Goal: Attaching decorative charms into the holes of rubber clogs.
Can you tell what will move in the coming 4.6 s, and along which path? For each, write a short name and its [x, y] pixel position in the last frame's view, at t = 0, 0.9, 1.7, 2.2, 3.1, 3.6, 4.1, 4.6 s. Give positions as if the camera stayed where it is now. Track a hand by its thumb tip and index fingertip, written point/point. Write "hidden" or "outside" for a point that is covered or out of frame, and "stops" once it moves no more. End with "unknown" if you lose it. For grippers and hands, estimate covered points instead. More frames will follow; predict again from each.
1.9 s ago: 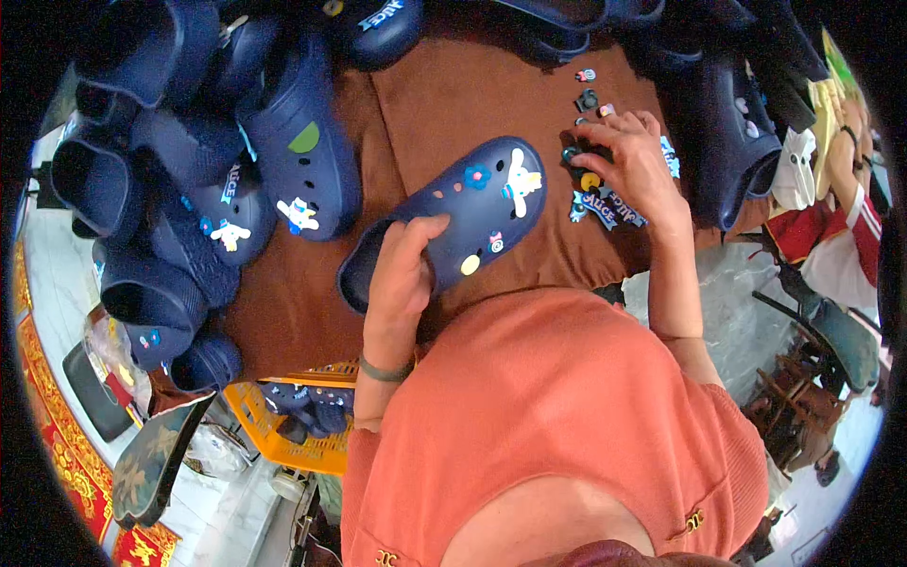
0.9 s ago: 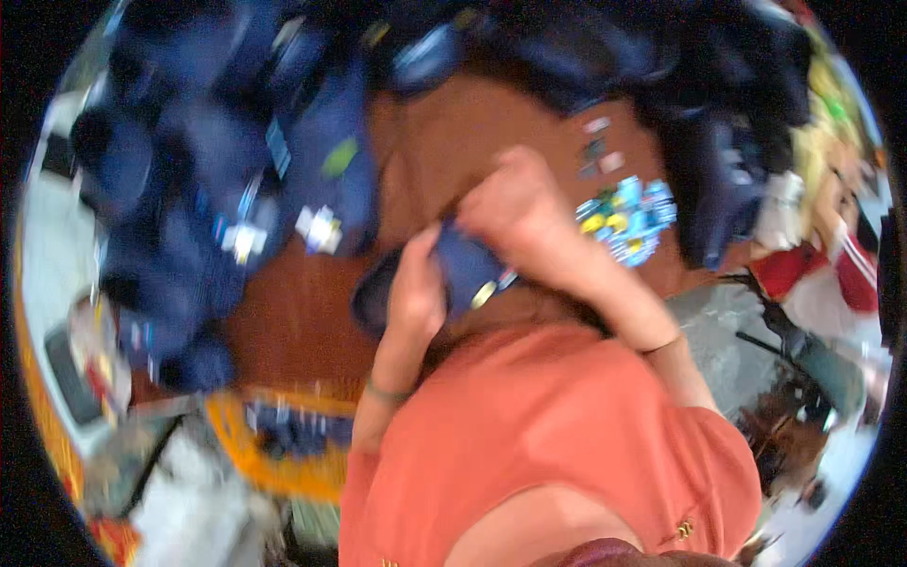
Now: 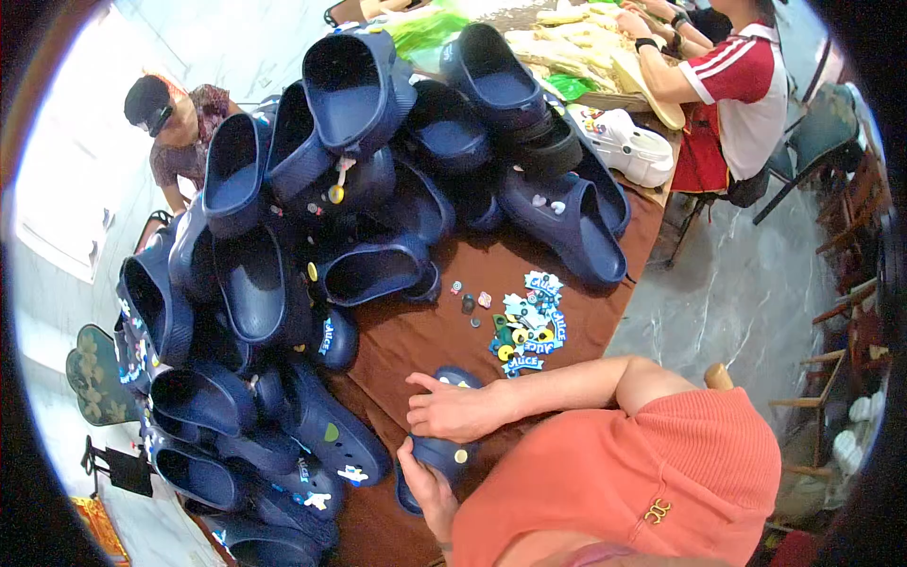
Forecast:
navy clog with white character and flower charms: [439, 442] [443, 427] [443, 435] [442, 433] [441, 431] [434, 430] [429, 445] [218, 555]
left hand: [401, 439]/[417, 426] [396, 425]/[412, 412] [395, 423]/[409, 407] [389, 415]/[399, 398] [393, 422]/[407, 405] [402, 467]/[373, 472] [408, 455]/[405, 457] [237, 561]/[222, 564]
right hand: [439, 432]/[428, 431] [415, 386]/[413, 381] [414, 378]/[412, 375] [412, 379]/[411, 373] [412, 380]/[409, 373] [422, 362]/[421, 357] [432, 267]/[424, 274] [421, 291]/[420, 298]

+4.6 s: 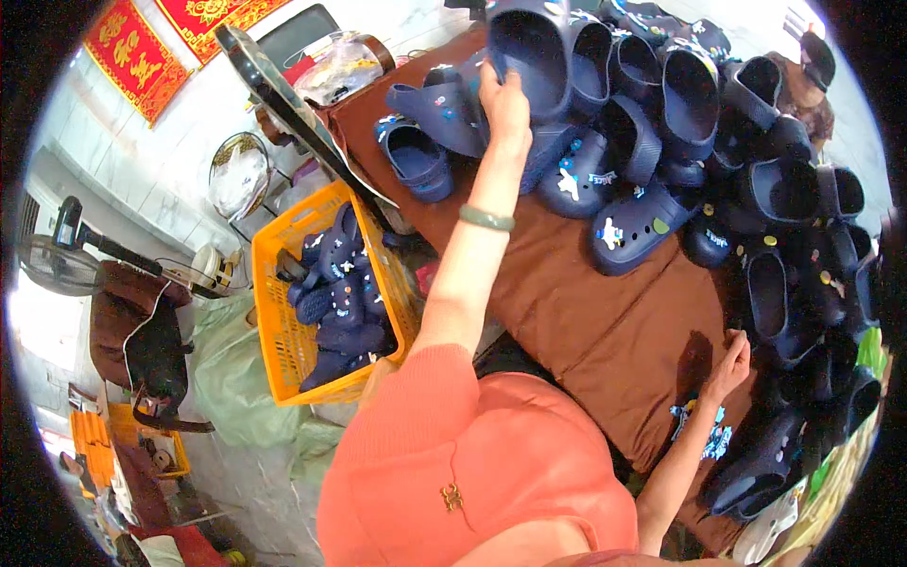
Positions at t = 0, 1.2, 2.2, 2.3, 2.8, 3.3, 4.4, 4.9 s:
navy clog with white character and flower charms: [530, 50] [357, 127] [355, 110] [360, 110] [355, 128] stops
navy clog with Alice lettering and yellow charm: [852, 404] [852, 404] [852, 404] [852, 404] [855, 402] [836, 399] [656, 333] [636, 316]
navy clog with small charms: [415, 157] [415, 157] [415, 157] [415, 157] [415, 157] [413, 145] [403, 127] [403, 127]
left hand: [513, 67]/[505, 49] [369, 145]/[364, 138] [387, 106]/[378, 102] [389, 105]/[381, 102] [380, 138]/[374, 138] [440, 191]/[441, 166] [621, 339]/[645, 283] [613, 303]/[624, 290]
right hand: [742, 334]/[730, 332] [696, 327]/[695, 331] [779, 362]/[808, 354] [814, 396]/[848, 391] [838, 450]/[851, 442] [799, 448]/[823, 446] [593, 398]/[608, 388] [691, 319]/[693, 311]

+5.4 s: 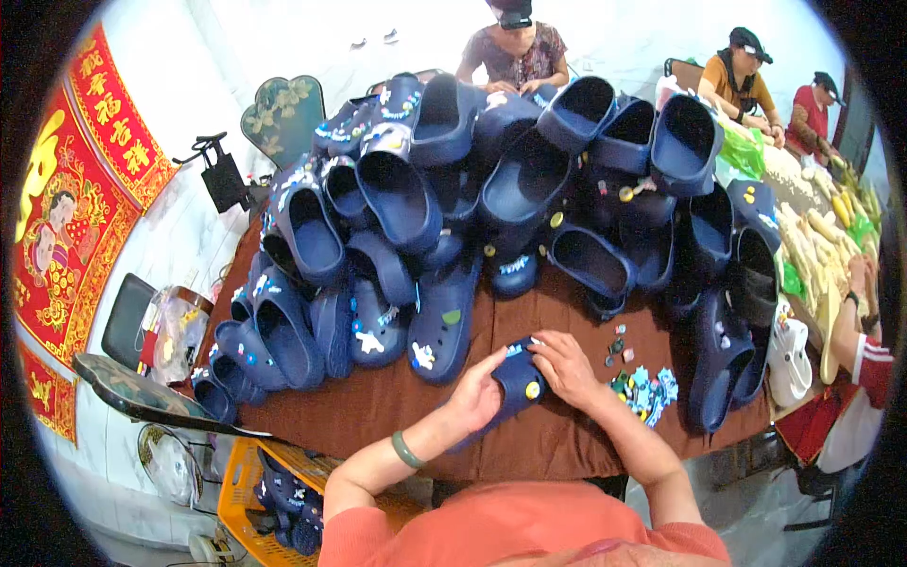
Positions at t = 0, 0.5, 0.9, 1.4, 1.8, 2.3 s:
navy clog with Alice lettering and yellow charm: [510, 386] [523, 369] [484, 381] [493, 395] [492, 390] [520, 361]
left hand: [502, 350]/[524, 348] [512, 369]/[528, 364] [531, 353]/[545, 351] [550, 337]/[558, 342] [547, 349]/[555, 346] [531, 370]/[550, 363]
right hand: [535, 362]/[533, 347] [542, 366]/[542, 348] [556, 349]/[549, 337] [565, 340]/[558, 324] [565, 346]/[558, 332] [555, 355]/[563, 329]

